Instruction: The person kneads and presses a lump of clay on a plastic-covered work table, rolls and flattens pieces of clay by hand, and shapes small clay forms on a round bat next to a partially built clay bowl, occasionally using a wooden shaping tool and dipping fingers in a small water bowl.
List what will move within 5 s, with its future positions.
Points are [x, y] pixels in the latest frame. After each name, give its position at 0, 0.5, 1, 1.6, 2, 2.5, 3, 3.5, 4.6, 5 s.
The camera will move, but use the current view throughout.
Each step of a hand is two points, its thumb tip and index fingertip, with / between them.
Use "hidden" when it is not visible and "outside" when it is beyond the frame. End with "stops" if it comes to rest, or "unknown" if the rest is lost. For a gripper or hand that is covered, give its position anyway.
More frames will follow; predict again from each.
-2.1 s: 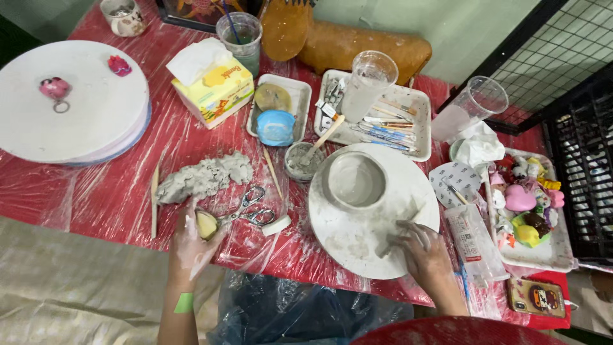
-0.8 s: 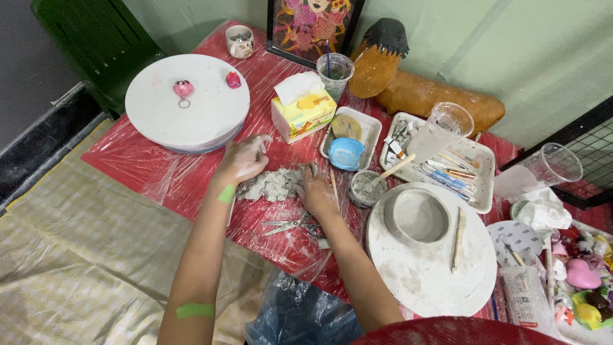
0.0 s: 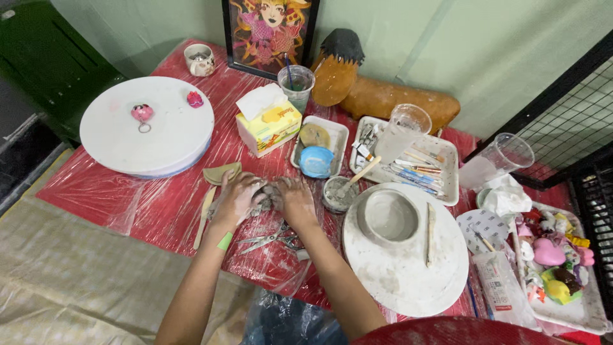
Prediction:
small gray clay piece: hidden hidden [276, 178] [379, 284] hidden hidden hidden hidden hidden [386, 306]
large lumpy gray clay mass: [265, 196] [268, 193] [251, 205] stops
left hand: [268, 192]/[266, 179] [272, 183]/[271, 173] [252, 180]/[252, 162] [318, 266]/[327, 246] [403, 304]/[412, 258] [378, 321]/[391, 259] [347, 307]/[382, 256] [304, 275]/[368, 249] [365, 321]/[413, 291] [390, 321]/[396, 296]
right hand: [276, 200]/[274, 181] [276, 186]/[276, 177] [274, 169]/[271, 165] [405, 269]/[379, 288] [432, 318]/[431, 261] [408, 329]/[422, 270] [351, 317]/[374, 259] [347, 342]/[376, 293] [380, 304]/[441, 294] [444, 298]/[442, 294]

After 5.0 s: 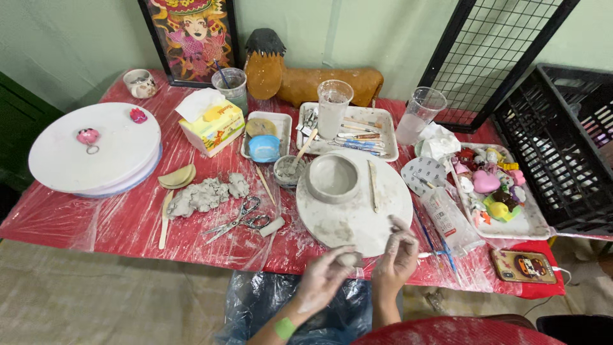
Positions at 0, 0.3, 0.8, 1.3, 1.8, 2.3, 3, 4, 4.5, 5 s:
small gray clay piece: [349, 259] [326, 256] [338, 253] [338, 250] [287, 181] [293, 207] [314, 200] hidden hidden [329, 278]
plastic water cup with blue brush: [231, 88] [231, 88] [231, 88] [231, 88] [231, 88] [229, 86] [193, 78] stops
yellow tissue pack: [212, 126] [212, 126] [212, 126] [212, 126] [212, 122] [217, 128] [187, 118] [199, 123] stops
left hand: [354, 271]/[357, 248] [332, 257]/[319, 248] [338, 266]/[334, 244] [334, 260]/[327, 231] [245, 106]/[209, 78] [247, 93]/[201, 61] [228, 83]/[178, 66] [269, 269]/[309, 213] [283, 251]/[325, 217] [303, 280]/[320, 232]
right hand: [393, 236]/[392, 233] [335, 257]/[331, 240] [344, 253]/[338, 243] [333, 259]/[335, 240] [284, 187]/[278, 179] [287, 211]/[281, 207] [312, 200]/[307, 185] [324, 292]/[354, 232] [306, 325]/[347, 265] [337, 242]/[379, 223]

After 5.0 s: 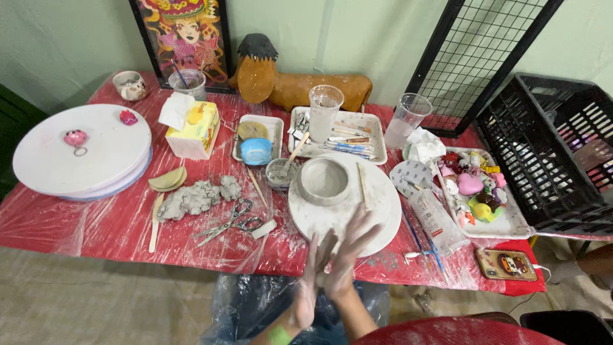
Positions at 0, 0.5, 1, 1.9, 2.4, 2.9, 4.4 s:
small gray clay piece: [323, 279] [255, 261] [180, 252] [241, 226] [279, 233] [284, 236] [295, 254]
left hand: [298, 282]/[313, 234] [273, 261]/[268, 254] [191, 254]/[180, 242] [248, 230]/[228, 220] [177, 183]/[176, 180] [179, 181]/[177, 185] [298, 266]/[293, 244]
right hand: [331, 244]/[370, 225] [321, 224]/[321, 214] [185, 221]/[178, 185] [255, 223]/[245, 221] [286, 231]/[276, 225] [290, 238]/[281, 226] [313, 248]/[306, 226]

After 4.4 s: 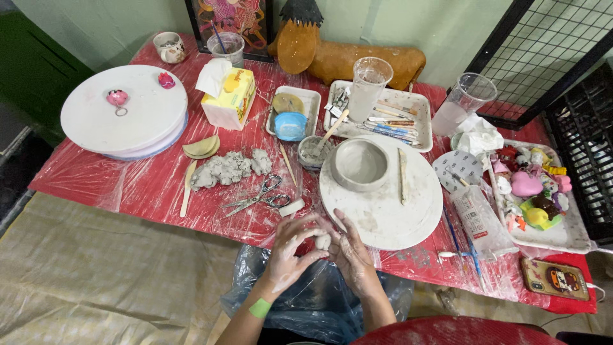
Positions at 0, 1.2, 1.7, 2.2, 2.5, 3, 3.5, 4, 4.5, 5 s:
small gray clay piece: [323, 241] hidden hidden hidden [350, 261] [357, 266] [363, 272] [369, 262] [373, 253] [361, 247]
left hand: [325, 254]/[321, 232] [325, 244]/[346, 196] [316, 245]/[333, 182] [297, 242]/[327, 185] [312, 237]/[343, 190] [311, 249]/[341, 199] [319, 251]/[352, 198] [310, 248]/[350, 191] [319, 249]/[356, 195] [318, 245]/[357, 193]
right hand: [342, 238]/[336, 213] [345, 316]/[368, 247] [353, 319]/[362, 247] [341, 316]/[356, 249] [347, 277]/[381, 213] [340, 305]/[369, 243] [340, 288]/[369, 227] [385, 231]/[389, 208] [363, 241]/[380, 209] [352, 234]/[397, 187]

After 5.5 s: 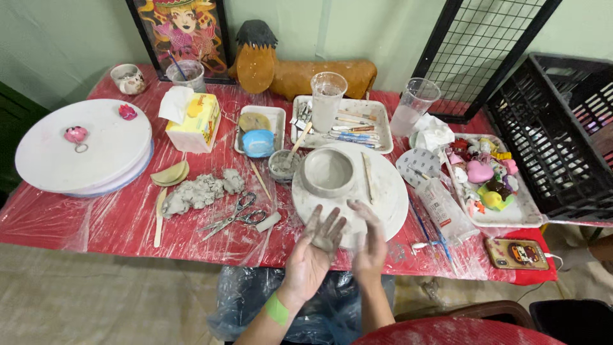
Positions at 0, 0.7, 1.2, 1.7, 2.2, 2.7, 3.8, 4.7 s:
small gray clay piece: [324, 243] [328, 247] [333, 250] [337, 247] [341, 253] [339, 258] stops
left hand: [312, 232]/[323, 206] [330, 259]/[328, 237] [338, 270]/[328, 231] [335, 260]/[331, 234] [332, 263]/[336, 247] [329, 266]/[330, 254] [343, 265]/[332, 254] [341, 273]/[340, 248]
right hand: [355, 232]/[356, 207] [337, 256]/[340, 230] [341, 254]/[334, 242] [340, 254]/[338, 240] [342, 259]/[342, 246] [343, 266]/[348, 251] [344, 263]/[346, 242] [342, 268]/[335, 242]

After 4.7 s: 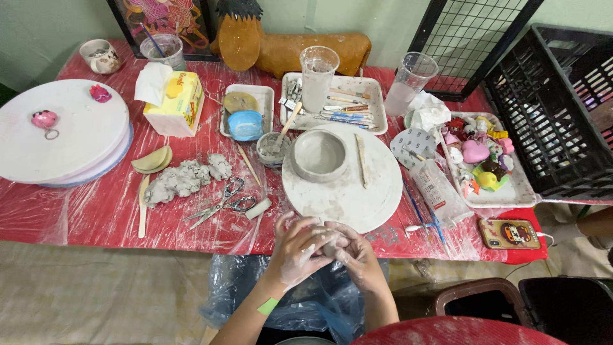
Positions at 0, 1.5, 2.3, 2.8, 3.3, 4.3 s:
small gray clay piece: [332, 245] hidden [340, 216] [342, 236] [339, 238] [333, 238]
left hand: [333, 257]/[333, 233] [316, 231]/[310, 201] [336, 235]/[331, 210] [344, 252]/[340, 222] [342, 256]/[338, 226] [334, 247]/[323, 204]
right hand: [334, 252]/[328, 226] [324, 202]/[346, 173] [346, 230]/[352, 211] [345, 243]/[343, 242] [345, 238]/[341, 230] [343, 238]/[339, 234]

